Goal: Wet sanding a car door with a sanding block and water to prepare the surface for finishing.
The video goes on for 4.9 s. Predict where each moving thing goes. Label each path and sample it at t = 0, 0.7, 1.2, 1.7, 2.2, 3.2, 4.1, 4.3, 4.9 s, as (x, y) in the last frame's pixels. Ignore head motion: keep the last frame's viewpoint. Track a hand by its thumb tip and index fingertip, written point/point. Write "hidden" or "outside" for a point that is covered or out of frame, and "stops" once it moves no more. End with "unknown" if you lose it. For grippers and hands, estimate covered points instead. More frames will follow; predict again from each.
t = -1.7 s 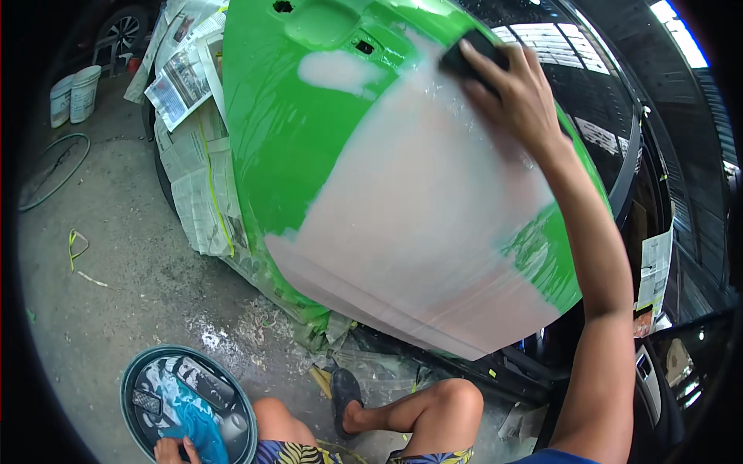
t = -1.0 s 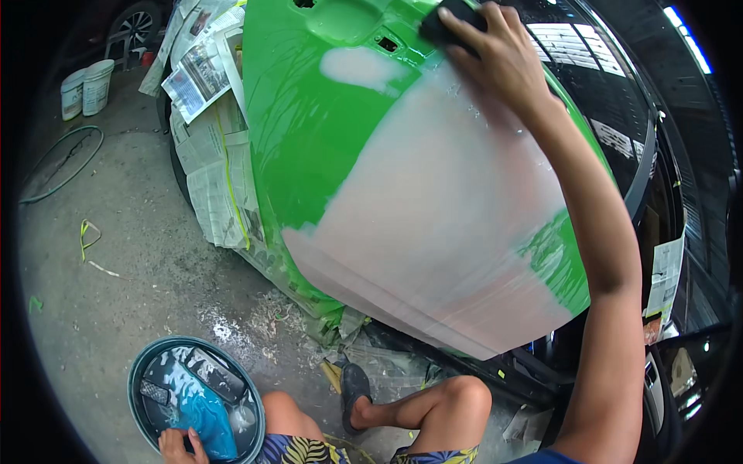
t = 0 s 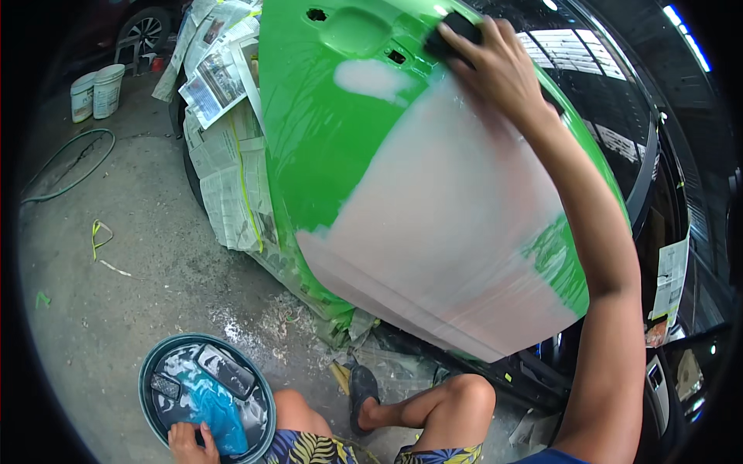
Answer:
long black sanding block: (488, 64) (508, 79) (538, 103) (537, 122) (496, 68) (490, 73) (498, 70) (501, 90) (505, 96)
right hand: (459, 61)/(442, 29) (480, 80)/(469, 42) (512, 102)/(503, 66) (507, 116)/(499, 81) (469, 76)/(452, 39) (458, 70)/(442, 39) (467, 70)/(451, 35) (468, 86)/(456, 51) (475, 94)/(462, 57)

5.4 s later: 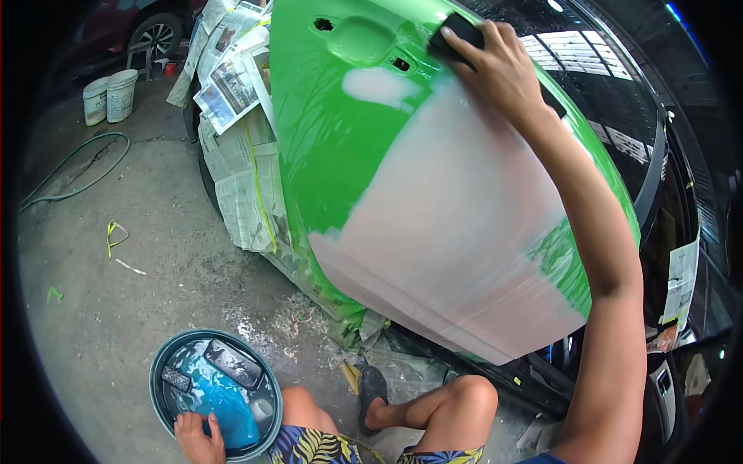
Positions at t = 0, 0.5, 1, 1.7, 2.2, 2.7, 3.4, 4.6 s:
long black sanding block: (492, 64) (488, 64) (502, 91) (488, 61) (500, 88) (485, 43) (490, 17) (433, 407)
blue cloth: (224, 407) (224, 407) (224, 407) (224, 407) (224, 407) (224, 407) (223, 406) (431, 14)
left hand: (211, 421)/(203, 420) (210, 421)/(202, 417) (211, 422)/(202, 420) (213, 418)/(201, 413) (211, 422)/(200, 419) (215, 418)/(204, 414) (231, 422)/(208, 405) outside
right hand: (463, 66)/(446, 32) (460, 66)/(439, 33) (471, 85)/(453, 51) (455, 63)/(435, 31) (471, 88)/(454, 53) (454, 49)/(436, 19) (456, 13)/outside (421, 393)/(429, 366)

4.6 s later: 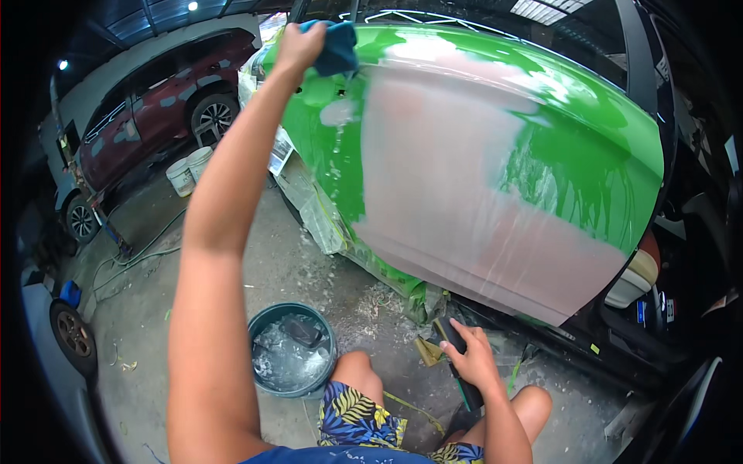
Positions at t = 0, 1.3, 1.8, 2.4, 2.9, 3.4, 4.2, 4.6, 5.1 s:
long black sanding block: (459, 362) (457, 370) (472, 375) (477, 363) (455, 357) (446, 363) (441, 361) (447, 357) (455, 351)
blue cloth: (334, 49) (491, 79) (425, 68) (278, 307) (298, 370) stops
left hand: (328, 25)/(308, 27) (522, 98)/(503, 76) (428, 59)/(420, 50) (287, 290)/(282, 289) (399, 263)/(379, 235) (485, 250)/(426, 224) (471, 250)/(415, 224) unknown
right hand: (443, 346)/(455, 320) (439, 359)/(448, 332) (454, 360)/(465, 334) (474, 338)/(473, 323) (436, 336)/(433, 336) (427, 349)/(424, 346) (426, 351)/(417, 343) (431, 346)/(420, 342) (438, 337)/(428, 340)

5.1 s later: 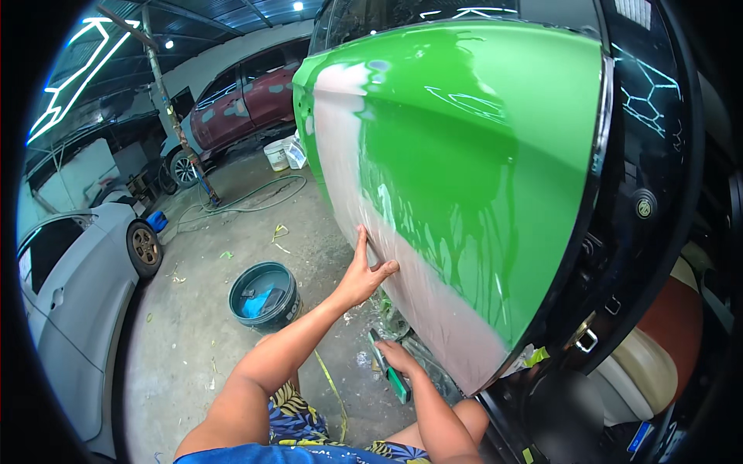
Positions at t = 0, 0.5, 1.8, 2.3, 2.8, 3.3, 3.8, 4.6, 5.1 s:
long black sanding block: (390, 367) (398, 362) (308, 318) (291, 305) (319, 135) (360, 92) (369, 88) (339, 79) (347, 76)
short dark sanding block: (272, 302) (272, 302) hidden (248, 296) (241, 282) (241, 260) stops
left hand: (398, 265)/(359, 227) (319, 281)/(313, 271) (272, 309)/(268, 305) (267, 312)/(262, 305) (265, 309)/(263, 311) (263, 306)/(261, 308) stops
right hand: (374, 342)/(375, 344) (385, 337)/(388, 336) (297, 298)/(304, 299) (282, 283)/(289, 288) (320, 133)/(316, 97) (375, 102)/(343, 86) (391, 98)/(352, 85) (338, 93)/(327, 79) (349, 88)/(330, 77)

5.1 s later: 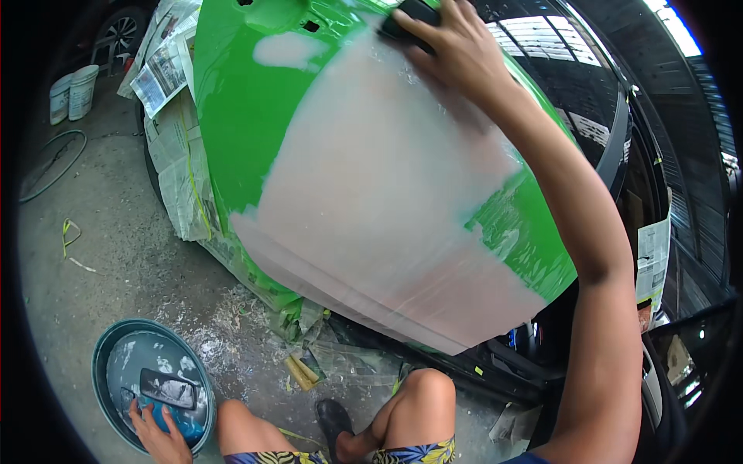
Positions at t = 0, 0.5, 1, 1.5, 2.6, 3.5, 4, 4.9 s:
long black sanding block: (443, 48) (428, 30) (470, 68) (494, 98) (466, 69) (439, 33) (453, 61) (549, 162)
right hand: (421, 53)/(403, 15) (402, 30)/outside (439, 69)/(422, 33) (472, 98)/(458, 60) (437, 70)/(420, 33) (410, 32)/outside (421, 58)/(404, 24) (531, 162)/(526, 127)

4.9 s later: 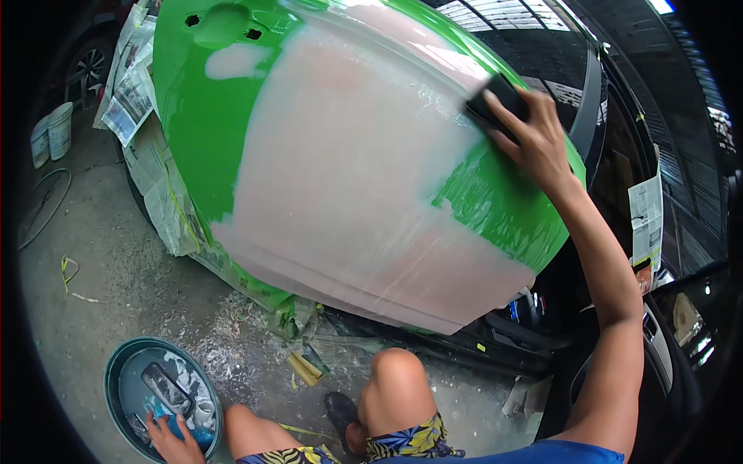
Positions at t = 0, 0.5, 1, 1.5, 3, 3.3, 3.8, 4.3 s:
long black sanding block: (518, 128) (520, 125) (449, 76) (381, 28) (366, 11) (364, 13) (360, 7) (399, 43)
right hand: (500, 130)/(486, 94) (502, 132)/(487, 95) (429, 81)/(404, 47) (353, 36)/(325, 6) (341, 24)/outside (335, 19)/outside (329, 14)/outside (369, 45)/(342, 16)

